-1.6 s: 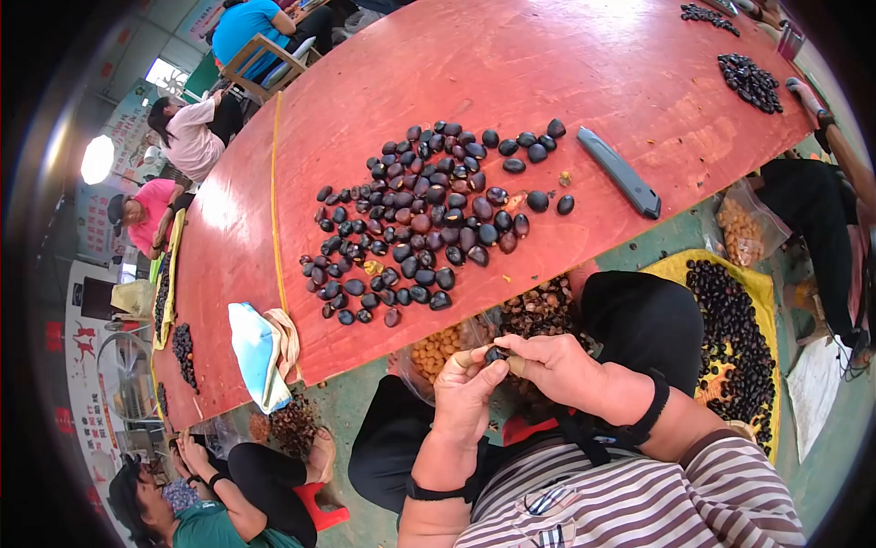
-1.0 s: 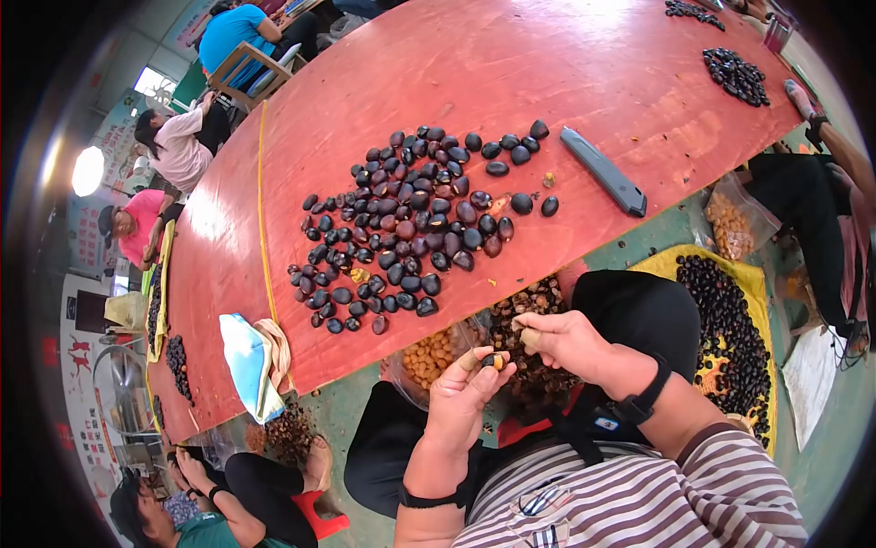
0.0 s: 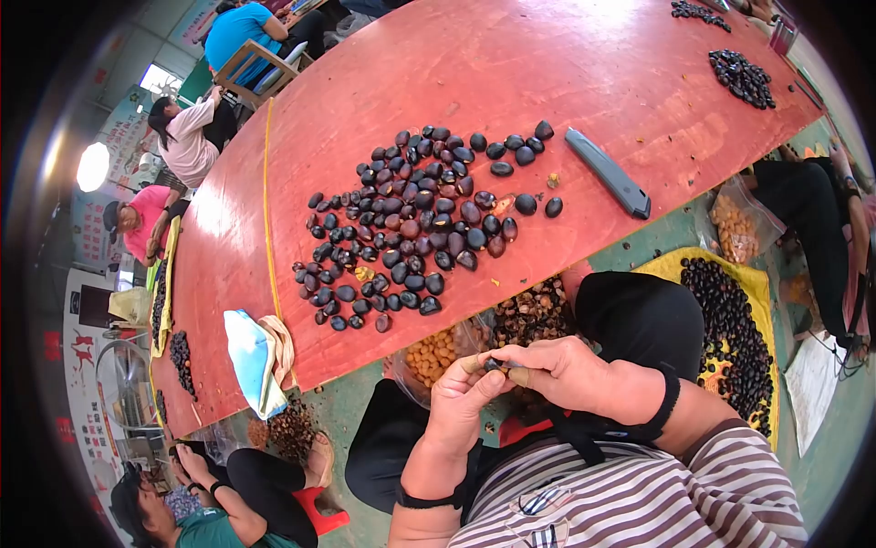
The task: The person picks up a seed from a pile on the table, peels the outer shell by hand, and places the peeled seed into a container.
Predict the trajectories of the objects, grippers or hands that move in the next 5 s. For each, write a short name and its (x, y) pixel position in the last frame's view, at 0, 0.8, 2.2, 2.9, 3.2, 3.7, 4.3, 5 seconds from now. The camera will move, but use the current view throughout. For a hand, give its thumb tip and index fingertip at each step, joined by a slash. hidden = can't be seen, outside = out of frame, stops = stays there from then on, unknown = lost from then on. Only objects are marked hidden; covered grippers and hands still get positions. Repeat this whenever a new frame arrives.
dark seed with orange kernel: (493, 364) (501, 374) (497, 365) (508, 372) (522, 388) (518, 369) (524, 396) (483, 357)
small wooden-handled peeling knife: hidden hidden (520, 370) (557, 390) (572, 397) hidden hidden (521, 364)
left hand: (497, 376)/(496, 354) (506, 381)/(517, 369) (499, 377)/(502, 351) (509, 382)/(511, 364) (519, 399)/(519, 376) (519, 378)/(522, 356) (527, 406)/(536, 404) (478, 371)/(486, 345)
right hand: (516, 377)/(495, 354) (519, 384)/(499, 368) (520, 382)/(499, 352) (525, 378)/(507, 364) (543, 389)/(521, 382) (536, 375)/(521, 364) (541, 406)/(518, 392) (523, 380)/(506, 349)

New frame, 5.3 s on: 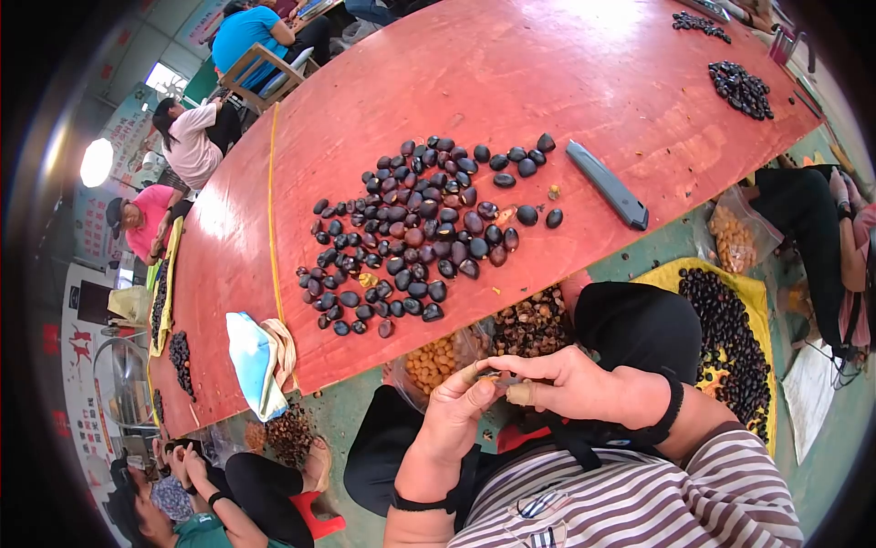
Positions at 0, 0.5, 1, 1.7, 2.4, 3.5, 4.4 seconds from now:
dark seed with orange kernel: (489, 377) (489, 368) (496, 366) (509, 382) (510, 389) (508, 398) (488, 383)
left hand: (485, 384)/(493, 363) (483, 375)/(498, 362) (486, 371)/(501, 371) (506, 392)/(516, 377) (515, 398)/(521, 386) (521, 401)/(529, 404) (488, 394)/(484, 368)
right hand: (514, 396)/(493, 364) (513, 389)/(495, 359) (511, 379)/(497, 355) (527, 390)/(506, 374) (532, 396)/(510, 378) (527, 403)/(514, 399) (514, 397)/(495, 368)

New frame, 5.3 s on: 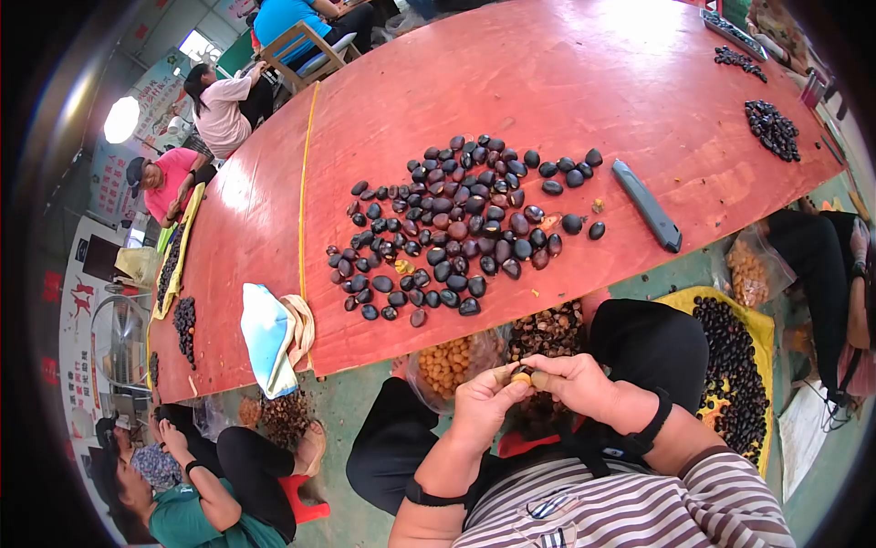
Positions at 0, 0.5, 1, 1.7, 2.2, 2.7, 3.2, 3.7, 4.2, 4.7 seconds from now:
dark seed with orange kernel: hidden hidden hidden hidden hidden (469, 172) (484, 268) (516, 329) (521, 346) (532, 346)
small wooden-handled peeling knife: hidden hidden hidden hidden hidden hidden hidden (539, 345) (560, 365) (580, 384)
left hand: (525, 385)/(524, 366) (463, 380)/(458, 361) (425, 235)/(406, 214) (461, 178)/(424, 158) (462, 155)/(459, 144) (479, 180)/(470, 171) (477, 281)/(479, 260) (513, 348)/(511, 324) (523, 362)/(521, 337) (534, 360)/(536, 337)
right hand: (532, 382)/(519, 365) (558, 367)/(554, 351) (553, 367)/(550, 353) (544, 348)/(536, 335) (541, 348)/(533, 335) (542, 351)/(534, 339) (553, 341)/(539, 326) (536, 358)/(520, 315) (541, 368)/(525, 335) (551, 356)/(530, 339)

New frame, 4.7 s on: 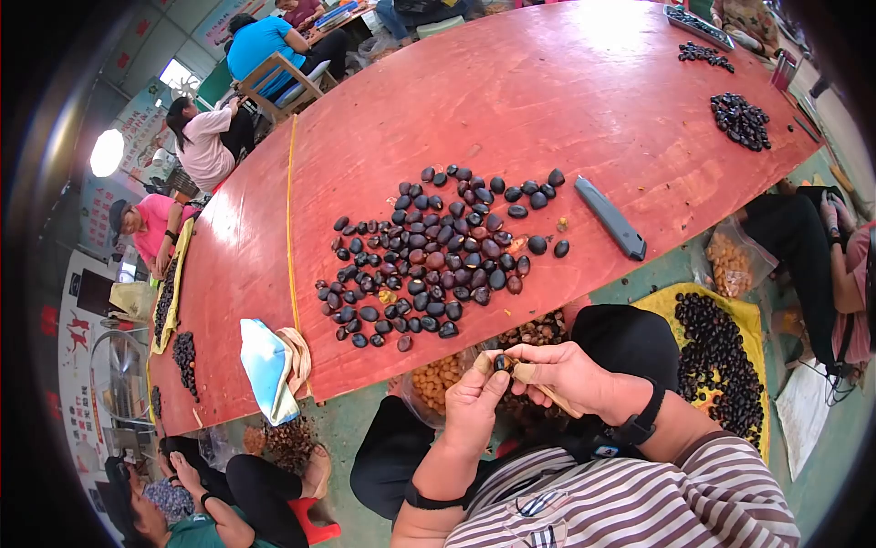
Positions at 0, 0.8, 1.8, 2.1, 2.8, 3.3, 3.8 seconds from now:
dark seed with orange kernel: (504, 363) (522, 372) (526, 369) (522, 362) (531, 370) (529, 365) (527, 360)
small wooden-handled peeling knife: (550, 393) (568, 393) hidden hidden hidden (576, 395) hidden
left hand: (507, 375)/(507, 354) (519, 385)/(525, 365) (525, 374)/(529, 362) (526, 367)/(533, 359) (541, 383)/(543, 371) (533, 386)/(536, 367) (520, 374)/(517, 356)
right hand: (521, 371)/(502, 357) (547, 373)/(528, 364) (543, 383)/(527, 357) (540, 374)/(527, 355) (546, 374)/(529, 364) (551, 377)/(532, 371) (545, 366)/(530, 351)

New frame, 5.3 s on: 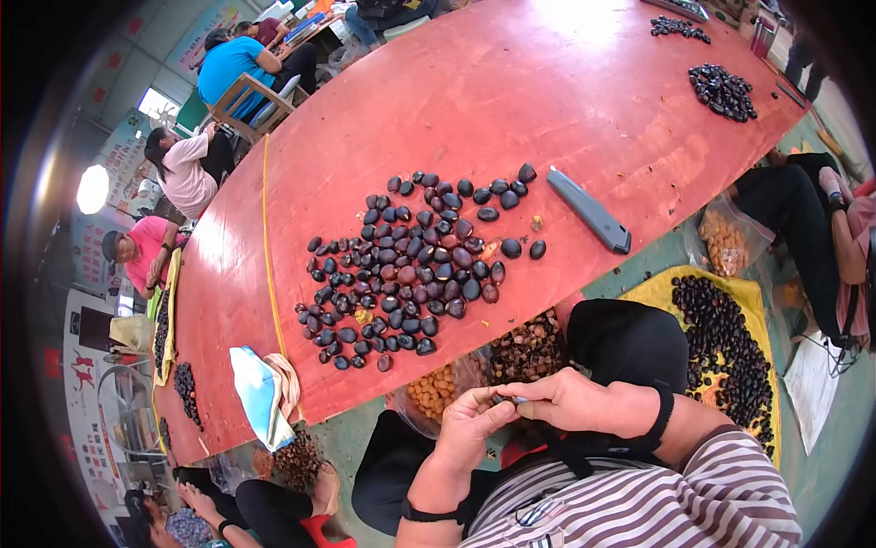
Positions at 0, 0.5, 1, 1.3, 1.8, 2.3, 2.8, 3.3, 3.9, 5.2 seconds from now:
dark seed with orange kernel: (500, 399) (504, 409) (502, 425) (505, 416) (510, 399) hidden hidden hidden hidden hidden
dark seed with orange kernel: (487, 214) (487, 214) (487, 214) (487, 214) (487, 214) (487, 214) (487, 214) (492, 213) (499, 311) (503, 387)
left hand: (506, 407)/(505, 392) (513, 418)/(511, 407) (521, 435)/(521, 423) (529, 448)/(531, 435) (511, 408)/(522, 393) (453, 408)/(445, 389) (409, 291)/(405, 277) (493, 224)/(488, 209) (502, 327)/(492, 298) (505, 399)/(500, 369)
right hand: (524, 411)/(501, 391) (523, 417)/(509, 404) (532, 432)/(512, 422) (539, 439)/(518, 437) (526, 393)/(511, 382) (542, 371)/(538, 349) (537, 379)/(528, 355) (542, 376)/(532, 354) (555, 356)/(536, 330) (524, 392)/(505, 378)

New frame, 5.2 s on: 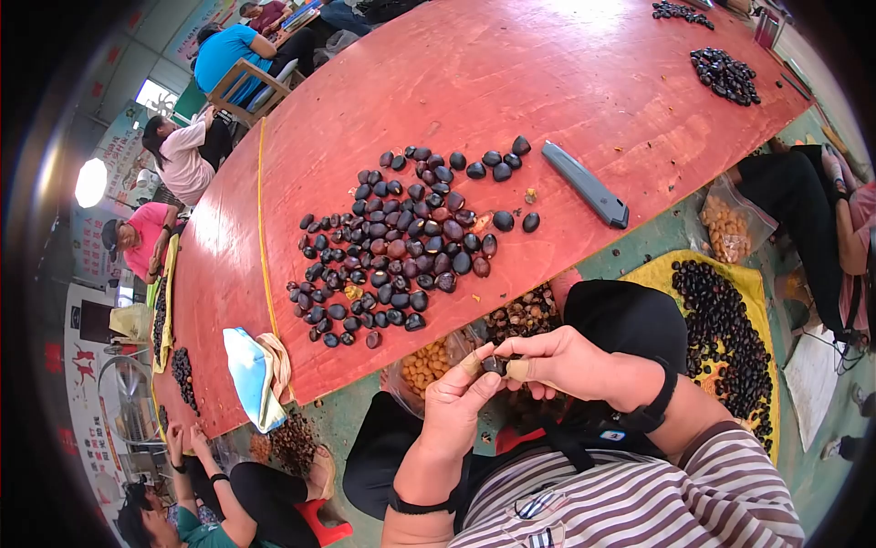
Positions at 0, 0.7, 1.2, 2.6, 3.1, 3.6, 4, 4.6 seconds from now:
dark seed with orange kernel: (493, 364) (490, 363) (493, 357) (500, 360) (510, 384) (513, 385) (478, 360) (477, 365)
small wooden-handled peeling knife: hidden hidden hidden hidden hidden (560, 355) (507, 367) (504, 369)
left hand: (495, 377)/(490, 346) (489, 375)/(482, 352) (495, 369)/(485, 353) (499, 368)/(502, 350) (516, 396)/(527, 382) (515, 397)/(521, 371) (473, 370)/(474, 347) (479, 378)/(472, 357)
right hand: (514, 369)/(495, 355) (509, 380)/(491, 350) (506, 371)/(494, 347) (515, 370)/(502, 354) (531, 393)/(513, 381) (529, 337)/(507, 321) (508, 380)/(492, 349) (506, 385)/(488, 351)

